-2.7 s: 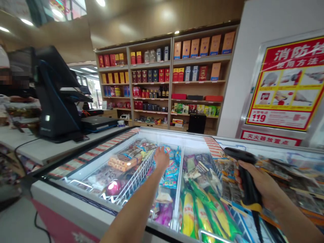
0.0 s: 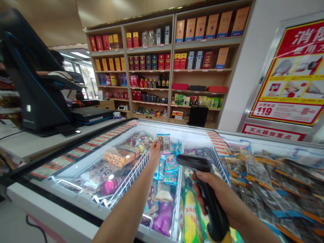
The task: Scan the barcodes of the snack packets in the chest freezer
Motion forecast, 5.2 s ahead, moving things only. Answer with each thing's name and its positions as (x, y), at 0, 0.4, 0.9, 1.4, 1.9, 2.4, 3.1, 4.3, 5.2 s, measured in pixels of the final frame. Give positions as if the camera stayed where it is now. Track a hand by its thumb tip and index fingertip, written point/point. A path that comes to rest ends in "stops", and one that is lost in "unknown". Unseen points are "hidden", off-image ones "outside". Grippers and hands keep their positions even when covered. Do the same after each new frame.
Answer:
black and yellow barcode scanner: (206, 191) (215, 194) (216, 196) (217, 194) (218, 193) (215, 193) (218, 193) outside (217, 171)
blue-edged clear snack packet: hidden hidden hidden hidden hidden hidden hidden (256, 159) (148, 153)
left hand: (160, 142)/(162, 141) (160, 142)/(162, 140) (160, 141)/(162, 140) (164, 145)/(160, 139) (163, 147)/(163, 141) (163, 147)/(163, 140) (164, 147)/(163, 140) (256, 164)/(250, 149) (162, 152)/(161, 149)
right hand: (196, 172)/(196, 184) (205, 179)/(205, 194) (206, 176)/(204, 187) (206, 178)/(209, 198) (208, 179)/(206, 193) (206, 179)/(207, 196) (207, 179)/(207, 193) outside (208, 159)/(211, 167)

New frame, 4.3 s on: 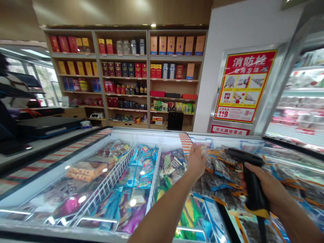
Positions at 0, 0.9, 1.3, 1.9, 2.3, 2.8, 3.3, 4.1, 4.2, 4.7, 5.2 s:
black and yellow barcode scanner: (252, 180) (174, 167) (173, 169) (170, 175) (168, 177) (166, 181) (163, 182) (158, 168) (157, 167) (160, 173) (158, 176)
blue-edged clear snack packet: (204, 153) (118, 161) (132, 163) (138, 161) (133, 153) (132, 150) stops
left hand: (203, 156)/(201, 145) (133, 159)/(133, 155) (130, 164)/(135, 163) (141, 167)/(133, 158) (134, 159)/(132, 149) (130, 161)/(131, 146) (128, 161)/(129, 146) (128, 161)/(131, 146) (127, 161)/(130, 147) stops
right hand: (241, 164)/(241, 174) (168, 158)/(170, 164) (167, 160)/(169, 166) (164, 163)/(165, 171) (163, 164)/(162, 175) (160, 166)/(159, 175) (158, 170)/(158, 181) (151, 157)/(152, 166) (151, 155)/(150, 164) (156, 160)/(152, 168) (152, 162)/(150, 171)

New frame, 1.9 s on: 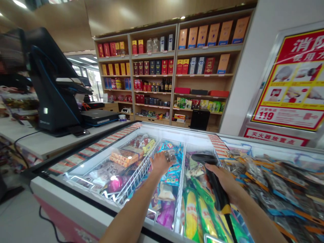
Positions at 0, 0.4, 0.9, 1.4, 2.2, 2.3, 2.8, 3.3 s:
black and yellow barcode scanner: (214, 180) (213, 181) (211, 185) (208, 186) (201, 169) (199, 168) (206, 176) (201, 178)
blue-edged clear snack packet: (170, 157) (165, 147) (164, 145) stops
left hand: (173, 162)/(165, 153) (166, 154)/(164, 144) (163, 155)/(163, 141) (161, 155)/(162, 141) (162, 154)/(164, 141) (160, 154)/(163, 141) stops
right hand: (205, 165)/(206, 174) (205, 166)/(205, 177) (203, 168)/(201, 176) (200, 171)/(201, 183) (192, 156)/(193, 165) (191, 154)/(190, 163) (198, 160)/(195, 168) (193, 162)/(191, 171)

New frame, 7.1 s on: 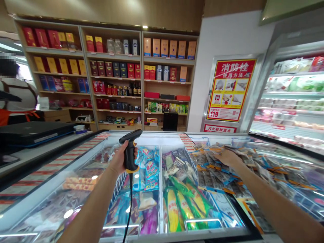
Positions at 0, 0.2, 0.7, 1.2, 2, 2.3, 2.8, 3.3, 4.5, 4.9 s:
black and yellow barcode scanner: (130, 151) (131, 165) (135, 163) (139, 160) (141, 162) (144, 164) (146, 167) (146, 166) (147, 167) (151, 157)
blue-edged clear snack packet: hidden (213, 155) (178, 157) (177, 157) (183, 153) (187, 150) (182, 147) (182, 148) (178, 149) (178, 148)
left hand: (130, 145)/(135, 147) (136, 156)/(138, 157) (142, 161)/(140, 163) (143, 159)/(144, 158) (148, 164)/(146, 165) (150, 166)/(148, 168) (153, 168)/(150, 173) (153, 169)/(150, 171) (153, 170)/(148, 174) (158, 154)/(156, 157)
right hand: (213, 153)/(218, 157) (213, 157)/(218, 158) (182, 160)/(178, 154) (182, 159)/(182, 158) (184, 155)/(186, 153) (189, 147)/(189, 144) (187, 144)/(184, 141) (184, 146)/(183, 144) (179, 149)/(179, 145) (180, 147)/(179, 145)

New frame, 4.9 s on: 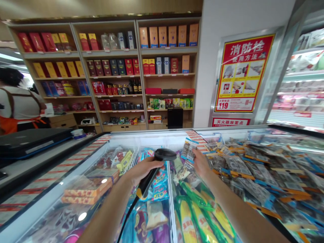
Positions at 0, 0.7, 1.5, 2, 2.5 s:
black and yellow barcode scanner: (156, 167) (161, 167) (165, 169) (165, 167) (164, 165)
blue-edged clear snack packet: (189, 151) (195, 149) stops
left hand: (165, 164)/(163, 167) (168, 169)/(168, 167) (175, 169)/(172, 169) stops
right hand: (192, 149)/(190, 146) (199, 146)/(198, 144) (197, 152)/(199, 144) (195, 151)/(195, 144) (197, 149)/(196, 143)

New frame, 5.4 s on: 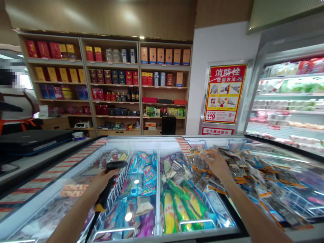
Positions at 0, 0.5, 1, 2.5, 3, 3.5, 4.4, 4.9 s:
black and yellow barcode scanner: (109, 181) (122, 176) (120, 181) (149, 172) (151, 175) (151, 174) (121, 167) (64, 190)
orange-edged clear snack packet: hidden (210, 163) (190, 156) hidden (182, 156) (183, 156) (154, 168) (137, 174)
left hand: (120, 170)/(117, 172) (130, 168)/(131, 172) (128, 171)/(128, 175) (157, 170)/(156, 171) (159, 175)/(159, 175) (158, 173)/(157, 175) (130, 163)/(129, 167) (82, 177)/(81, 181)
right hand: (205, 158)/(207, 157) (207, 163)/(209, 159) (190, 155)/(190, 155) unknown

